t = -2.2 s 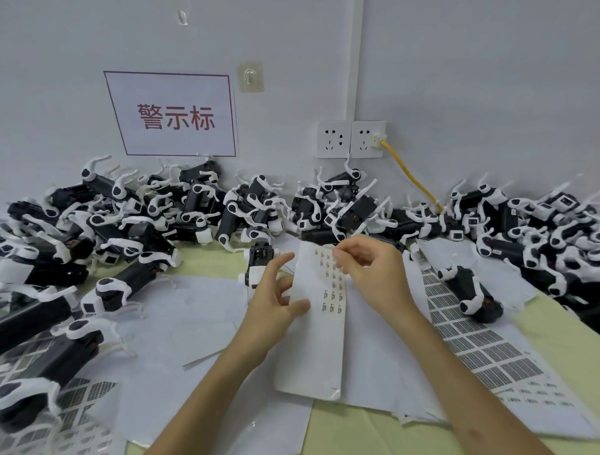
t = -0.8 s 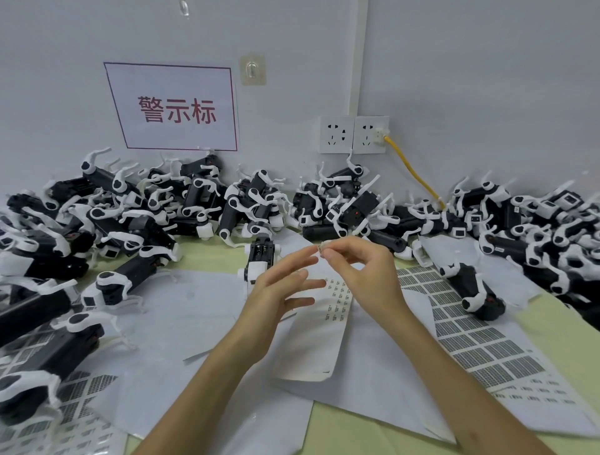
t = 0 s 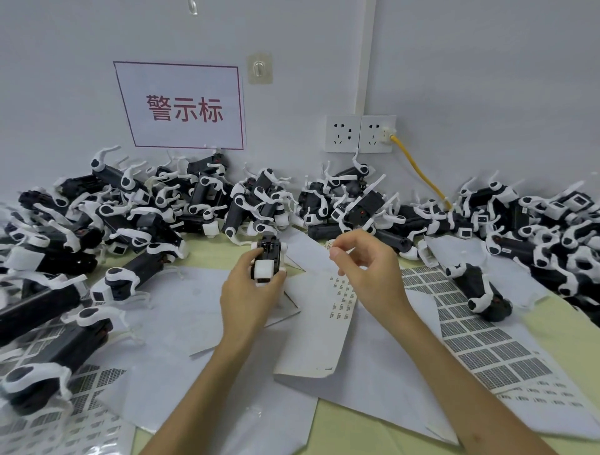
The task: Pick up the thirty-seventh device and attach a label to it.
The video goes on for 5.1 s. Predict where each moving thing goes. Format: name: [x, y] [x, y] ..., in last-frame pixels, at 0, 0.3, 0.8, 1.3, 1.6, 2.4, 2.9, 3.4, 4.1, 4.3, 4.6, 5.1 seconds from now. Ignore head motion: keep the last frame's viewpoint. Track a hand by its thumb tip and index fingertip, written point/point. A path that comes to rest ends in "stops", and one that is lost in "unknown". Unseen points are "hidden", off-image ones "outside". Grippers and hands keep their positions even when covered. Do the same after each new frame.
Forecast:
black and white robot dog device: [267, 259] [274, 259] [303, 273] [306, 272] [306, 273] [303, 274] [306, 270] [314, 276] [313, 276] [305, 271] [312, 282] [469, 154]
small white label sticker: [330, 244] [326, 245] [319, 255] [317, 260] [316, 260] [314, 262] [314, 257] [313, 256] [311, 256] [310, 256] [321, 265] hidden
left hand: [282, 270]/[268, 250] [283, 285]/[289, 267] [317, 273]/[310, 266] [320, 278]/[310, 260] [321, 279]/[308, 259] [320, 283]/[305, 263] [315, 274]/[316, 264] [323, 286]/[330, 271] [322, 284]/[328, 273] [314, 275]/[313, 271] [290, 260]/[315, 280] [265, 250]/[298, 260]
right hand: [332, 249]/[332, 251] [331, 251]/[328, 249] [318, 258]/[320, 261] [319, 258]/[320, 263] [319, 258]/[319, 264] [316, 261]/[320, 269] [318, 254]/[321, 270] [322, 265]/[330, 276] [320, 262]/[333, 278] [321, 268]/[334, 275] [339, 269]/[333, 233] [459, 207]/[436, 201]

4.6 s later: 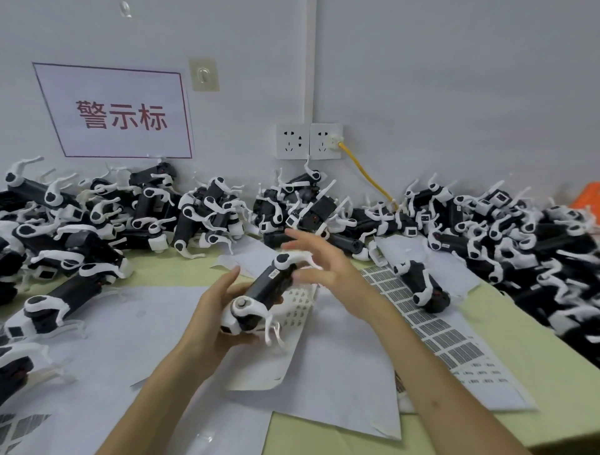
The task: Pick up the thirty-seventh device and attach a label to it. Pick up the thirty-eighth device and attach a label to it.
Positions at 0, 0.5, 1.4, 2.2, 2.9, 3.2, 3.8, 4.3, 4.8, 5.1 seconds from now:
white label sheet: [270, 352] [270, 352] [270, 352] [270, 352] [257, 332] [251, 343] [251, 326] [258, 332] [259, 336] [257, 338]
black and white robot dog device: [264, 293] [402, 161] hidden hidden hidden hidden hidden hidden hidden hidden
black and white robot dog device: [9, 375] [9, 375] [9, 375] [114, 321] [216, 294] [220, 295] [229, 290] [235, 294] [238, 295] [241, 301]
left hand: [241, 271]/[269, 290] [214, 263]/[250, 271] [241, 272]/[245, 268] [147, 291]/[131, 268] [239, 276]/[245, 279] [244, 275]/[247, 275] [247, 285]/[251, 269] [252, 285]/[256, 274] [256, 288]/[251, 274] [260, 302]/[255, 282]
right hand: [291, 276]/[284, 241] [400, 209]/[380, 205] [285, 309]/[268, 299] [283, 309]/[266, 299] [275, 305]/[289, 264] [284, 301]/[275, 270] [289, 270]/[286, 261] [277, 278]/[280, 270] [271, 287]/[277, 276] [263, 290]/[278, 270]

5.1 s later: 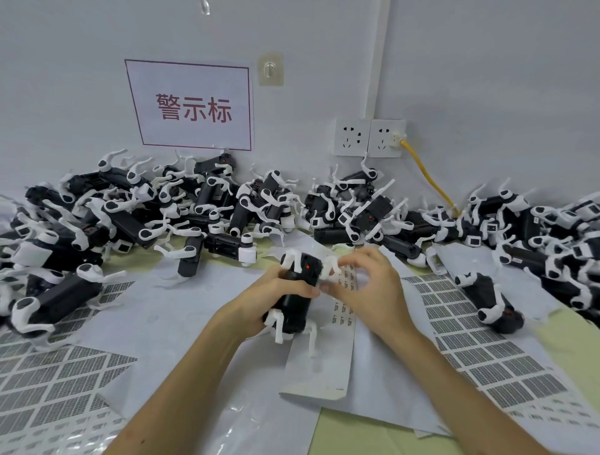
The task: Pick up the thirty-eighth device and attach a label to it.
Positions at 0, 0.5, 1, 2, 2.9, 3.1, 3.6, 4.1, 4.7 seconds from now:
small white label sticker: hidden hidden hidden hidden [345, 270] [356, 251] [339, 249] [343, 257] [343, 254]
left hand: [317, 296]/[308, 276] [321, 295]/[311, 275] [319, 297]/[312, 276] [318, 291]/[307, 270] [323, 296]/[322, 269] [325, 289]/[311, 269] [315, 273]/[320, 259] [322, 276]/[325, 258] [322, 274]/[327, 253]
right hand: [317, 285]/[334, 267] [333, 272]/[341, 275] [343, 262]/[344, 267] [333, 289]/[339, 280] [347, 271]/[345, 274] [359, 256]/[355, 255] [349, 257]/[344, 239] [348, 261]/[346, 242] [352, 258]/[339, 249]

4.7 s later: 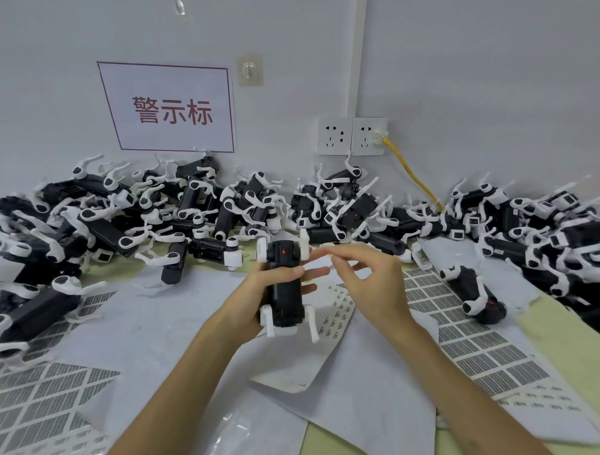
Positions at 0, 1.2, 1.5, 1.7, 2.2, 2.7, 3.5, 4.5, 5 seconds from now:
black and white robot dog device: [285, 284] [293, 276] [305, 277] [306, 277] [306, 278] [306, 277] [305, 276] [317, 279] [294, 282]
small white label sticker: [329, 253] [322, 259] [318, 263] [313, 264] [313, 265] [313, 266] [314, 266] hidden hidden
left hand: [308, 275]/[312, 253] [308, 285]/[297, 246] [320, 284]/[303, 245] [323, 284]/[301, 243] [329, 284]/[301, 243] [329, 281]/[299, 244] [325, 281]/[300, 241] [330, 285]/[320, 237] [294, 263]/[312, 275]
right hand: [338, 257]/[325, 249] [323, 262]/[323, 260] [319, 265]/[318, 266] [316, 264]/[316, 268] [318, 266]/[316, 269] [319, 266]/[318, 270] [318, 268]/[319, 273] [323, 266]/[338, 281] [338, 264]/[330, 239]

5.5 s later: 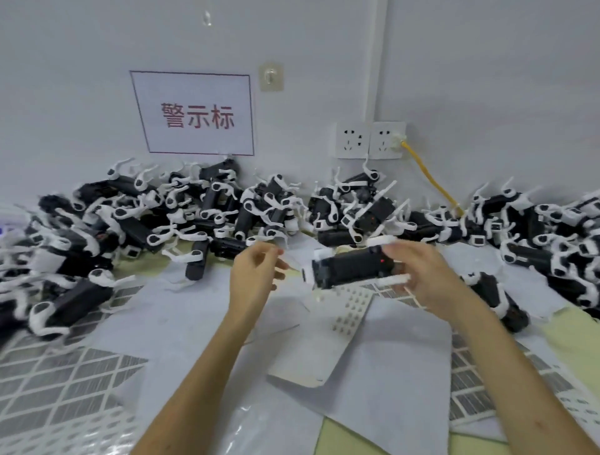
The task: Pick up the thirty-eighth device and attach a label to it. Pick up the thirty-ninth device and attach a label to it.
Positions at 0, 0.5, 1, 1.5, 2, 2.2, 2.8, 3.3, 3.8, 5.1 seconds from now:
white label sheet: [322, 333] [322, 333] [310, 346] [307, 336] [309, 350] [305, 351] [302, 345] stops
black and white robot dog device: [197, 260] [191, 253] [190, 259] [190, 259] [190, 259] [190, 259] [190, 259] [190, 259] [190, 259] [209, 258]
small white label sticker: hidden hidden hidden hidden hidden hidden [339, 267] [345, 255] [336, 255] [338, 264]
left hand: [274, 250]/[283, 256] [210, 260]/[186, 251] [284, 250]/[283, 252] [316, 270]/[323, 273] [327, 282]/[318, 295] [327, 282]/[333, 292] [324, 281]/[331, 283] [316, 268]/[327, 276] [319, 260]/[336, 255] [205, 245]/[206, 245]
right hand: [377, 250]/[369, 252] [398, 243]/[390, 244] [347, 283]/[346, 280] [336, 272]/[333, 259] [331, 277]/[335, 274] [335, 274]/[337, 278] [344, 266]/[341, 269] [353, 257]/[349, 252] [343, 263]/[341, 250] [340, 269]/[335, 262]

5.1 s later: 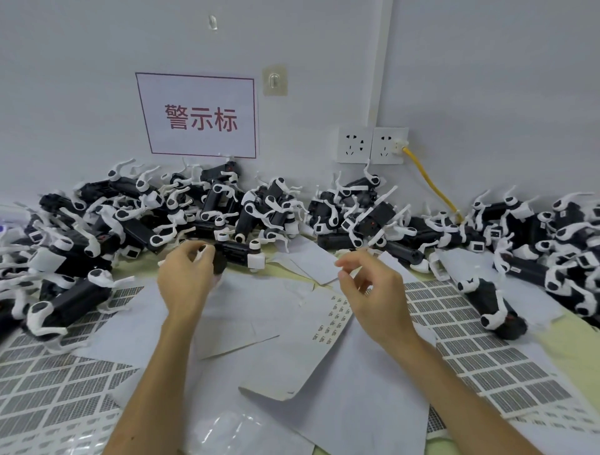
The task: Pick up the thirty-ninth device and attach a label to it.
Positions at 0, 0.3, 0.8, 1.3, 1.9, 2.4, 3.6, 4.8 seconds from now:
black and white robot dog device: [210, 260] [259, 230] [343, 252] [328, 270] [322, 265] [322, 267] [324, 269] [308, 261]
small white label sticker: [338, 268] [323, 285] hidden hidden [336, 266] [337, 265] [338, 265] hidden
left hand: [206, 246]/[207, 246] [253, 230]/[251, 230] [319, 257]/[327, 260] [325, 265]/[339, 273] [330, 272]/[321, 249] [341, 279]/[314, 250] [347, 282]/[315, 250] [319, 264]/[313, 259]
right hand: [341, 273]/[336, 266] [323, 282]/[338, 243] [323, 277]/[360, 221] [348, 251]/[362, 229] [337, 266]/[338, 268] [340, 264]/[334, 267] [340, 264]/[336, 266] [356, 270]/[354, 258]

